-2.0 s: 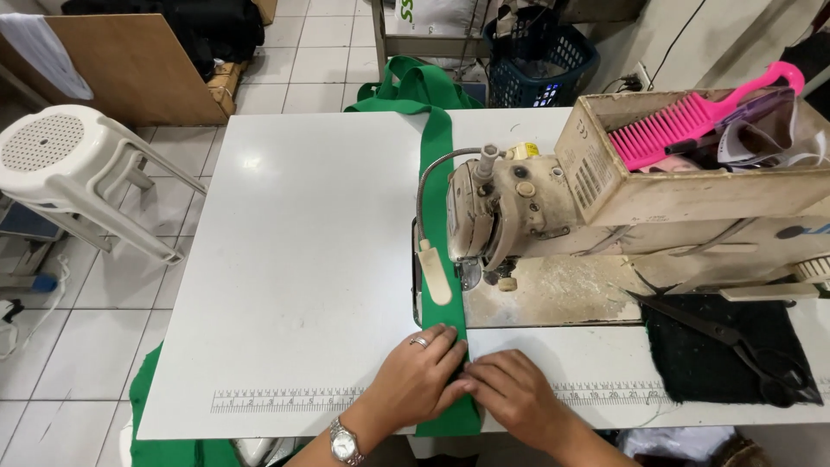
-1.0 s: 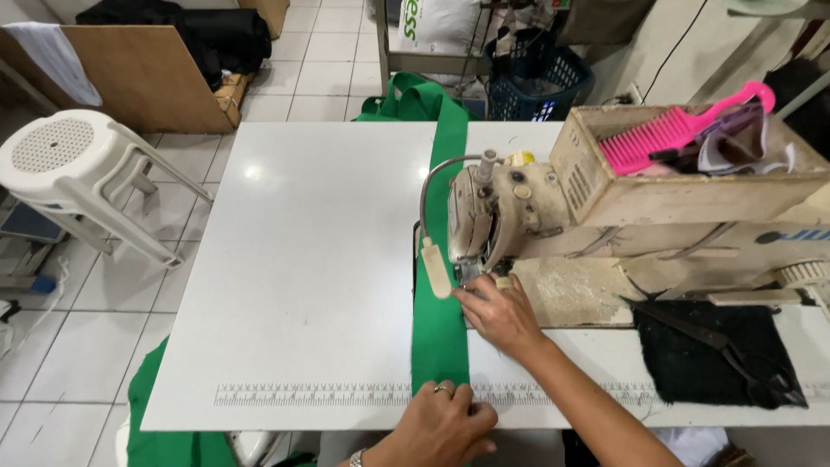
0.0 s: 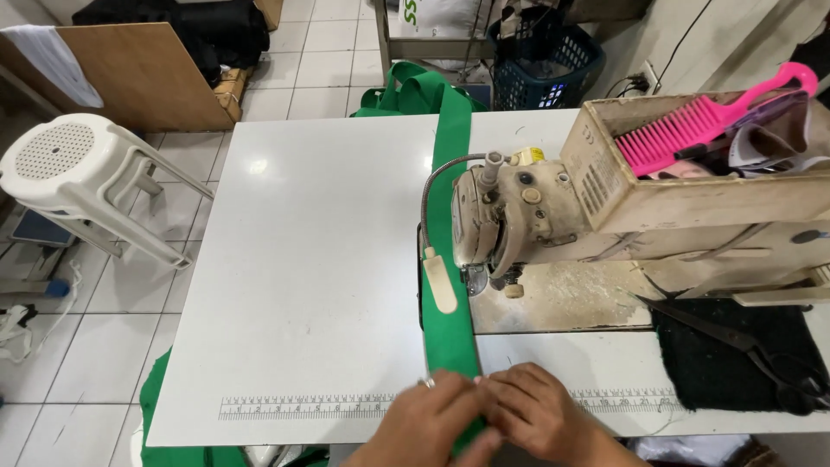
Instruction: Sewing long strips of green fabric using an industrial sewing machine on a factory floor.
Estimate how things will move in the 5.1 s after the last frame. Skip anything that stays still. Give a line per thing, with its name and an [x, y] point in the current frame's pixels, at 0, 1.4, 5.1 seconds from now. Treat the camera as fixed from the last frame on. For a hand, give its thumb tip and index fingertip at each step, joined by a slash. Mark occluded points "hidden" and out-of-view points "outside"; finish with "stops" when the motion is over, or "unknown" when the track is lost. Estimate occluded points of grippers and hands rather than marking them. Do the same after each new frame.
long green fabric strip: [450, 324] [440, 219] [438, 184]
left hand: [487, 415]/[490, 397] [468, 342]/[470, 340] outside
right hand: [483, 414]/[480, 395] [478, 331]/[472, 329] outside

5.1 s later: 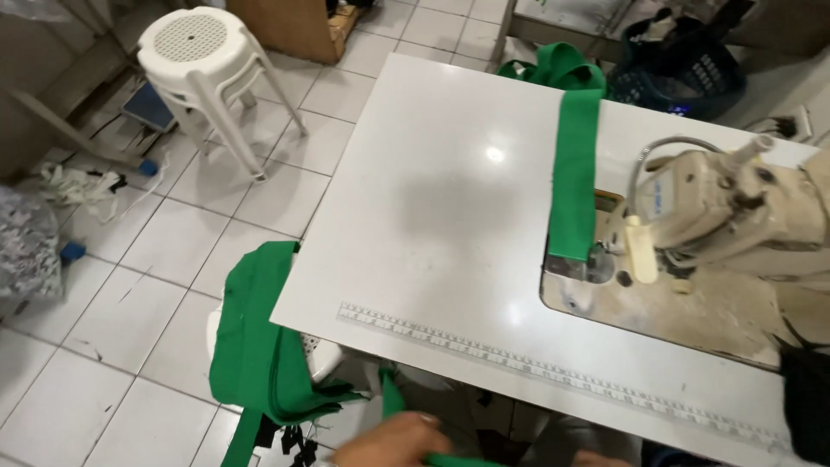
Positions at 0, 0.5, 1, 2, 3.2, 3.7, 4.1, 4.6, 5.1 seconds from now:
long green fabric strip: [434, 458] [483, 452] [570, 440] [586, 425] [587, 360] [589, 344] [579, 314] [577, 309] [590, 304]
left hand: [428, 466]/outside [478, 466]/[458, 455] [537, 435]/[548, 417] [538, 368]/[551, 371] [601, 317]/[601, 280] [611, 291]/[599, 258] [603, 277]/[596, 216] [583, 227]/[593, 201] [585, 398]/[592, 417]

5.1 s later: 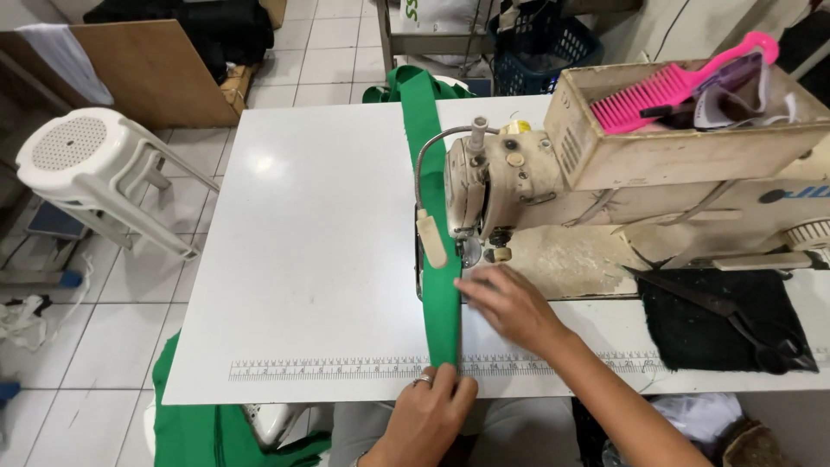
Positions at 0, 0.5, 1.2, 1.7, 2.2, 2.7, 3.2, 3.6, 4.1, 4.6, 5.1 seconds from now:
long green fabric strip: [441, 292] [448, 283] [453, 288] [447, 293] [441, 281] [444, 279] [451, 293] [444, 278] [444, 277] [446, 275] [450, 259]
left hand: [449, 379]/[456, 395] [481, 373]/[477, 361] [468, 294]/[463, 269] [497, 426]/[489, 385] [475, 373]/[471, 378] [472, 335]/[462, 303] [461, 276]/[449, 255] [491, 384]/[468, 373] [494, 386]/[487, 350] [469, 315]/[459, 291] [439, 283]/[452, 273]
right hand: [471, 303]/[458, 281] [479, 369]/[476, 356] [467, 301]/[463, 295] [466, 277]/[455, 261] [470, 352]/[456, 334] [463, 328]/[463, 325] [462, 278]/[464, 280] [466, 278]/[453, 265] [479, 354]/[465, 333] [466, 312]/[463, 308] [474, 281]/[459, 265]

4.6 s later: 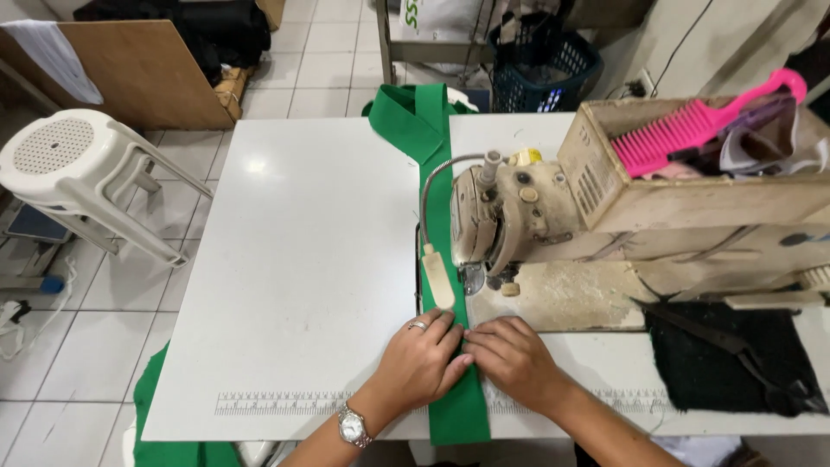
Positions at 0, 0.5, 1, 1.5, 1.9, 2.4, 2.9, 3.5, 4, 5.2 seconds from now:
long green fabric strip: [449, 311] [452, 291] [443, 317] [448, 315] [450, 311] [443, 312] [445, 323] [446, 315] [442, 243] [444, 246]
left hand: [474, 357]/[463, 327] [441, 317]/[454, 307] [476, 428]/[478, 436] [480, 390]/[472, 380] [468, 333]/[453, 310] [496, 403]/[478, 401] [476, 441]/[480, 439] [472, 363]/[462, 338] [460, 326]/[453, 304] [472, 373]/[474, 355]
right hand: [469, 351]/[466, 346] [476, 313]/[461, 296] [473, 366]/[458, 361] [475, 393]/[480, 393] [468, 335]/[464, 331] [474, 306]/[454, 294] [474, 408]/[461, 394] [465, 359]/[481, 371] [468, 312]/[466, 315] [481, 381]/[476, 374]

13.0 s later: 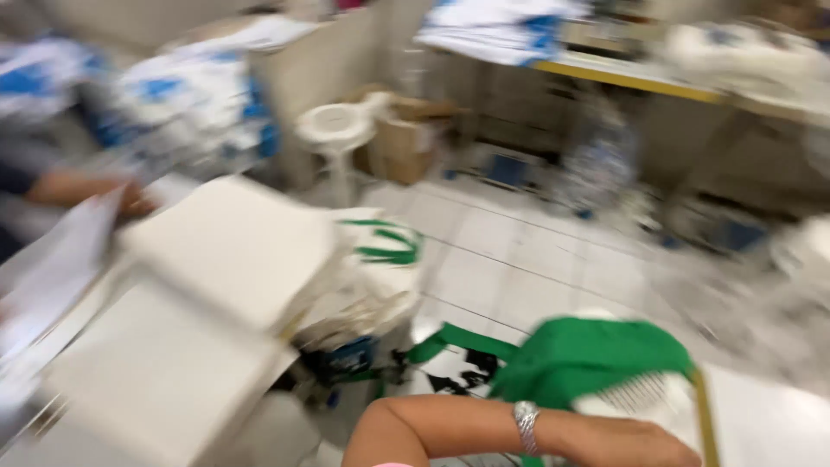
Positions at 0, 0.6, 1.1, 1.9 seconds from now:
right hand: outside/[559, 458] outside outside outside

